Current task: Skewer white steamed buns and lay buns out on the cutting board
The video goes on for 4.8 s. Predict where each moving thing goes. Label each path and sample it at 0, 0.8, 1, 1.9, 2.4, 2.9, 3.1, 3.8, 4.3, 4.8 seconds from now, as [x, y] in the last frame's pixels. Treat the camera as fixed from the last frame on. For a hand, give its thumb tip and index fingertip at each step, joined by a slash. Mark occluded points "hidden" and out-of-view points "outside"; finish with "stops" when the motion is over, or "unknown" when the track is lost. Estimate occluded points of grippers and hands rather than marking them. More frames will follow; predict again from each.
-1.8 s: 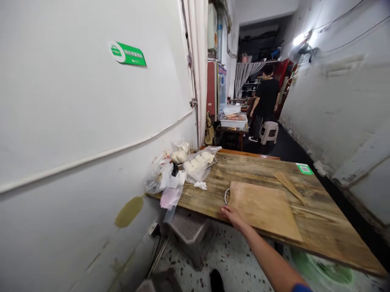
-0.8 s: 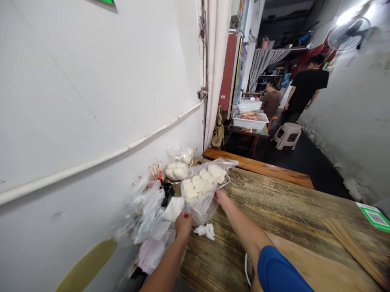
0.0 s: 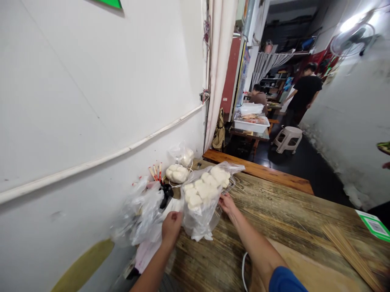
metal tray of skewered buns: [207, 187] [215, 193] [209, 190] [218, 195] [214, 199] [216, 200] [218, 199] [220, 201] [223, 200] [222, 198]
large clear plastic bag: [204, 197] [212, 200] [208, 198] [215, 205] [212, 205] [215, 207] [217, 205] [220, 208] [225, 208] [224, 205]
left hand: [180, 213]/[179, 218] [185, 215]/[184, 220] [203, 225]/[188, 218] [193, 247]/[193, 251] [201, 243]/[197, 231] [192, 230]/[191, 225] [194, 232]/[189, 221] [201, 247]/[190, 220] [187, 235]/[190, 219] [195, 240]/[201, 227]
right hand: [218, 194]/[221, 192] [227, 199]/[229, 198] [220, 200]/[224, 201] [229, 209]/[233, 210] [223, 214]/[227, 215] [225, 212]/[228, 212] [227, 211]/[230, 212] [225, 213]/[229, 213] [228, 211]/[231, 212] [227, 211]/[231, 210]

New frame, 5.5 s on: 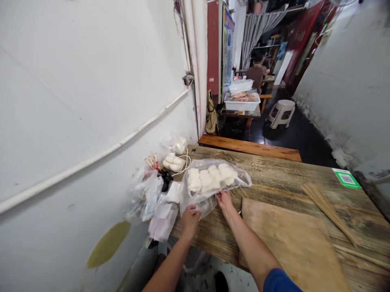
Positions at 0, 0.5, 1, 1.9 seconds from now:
metal tray of skewered buns: [211, 178] [210, 180] [214, 190] [231, 223]
left hand: [201, 210]/[196, 206] [195, 215]/[188, 203] unknown
right hand: [219, 188]/[223, 189] [219, 190]/[222, 190] [226, 200]/[228, 199] [255, 233]/[255, 228]

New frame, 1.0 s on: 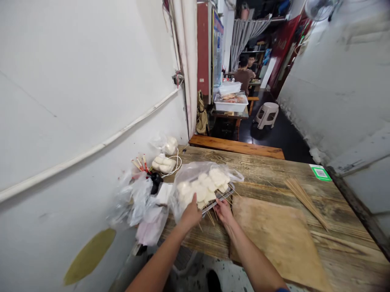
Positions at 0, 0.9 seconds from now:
metal tray of skewered buns: [205, 190] [222, 221]
right hand: [217, 199]/[218, 198] [244, 228]/[244, 224]

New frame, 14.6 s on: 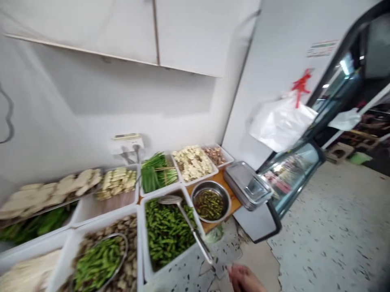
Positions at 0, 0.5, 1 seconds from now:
right hand: [230, 263]/[236, 282] [314, 238]/[304, 243] [275, 186]/[276, 189]

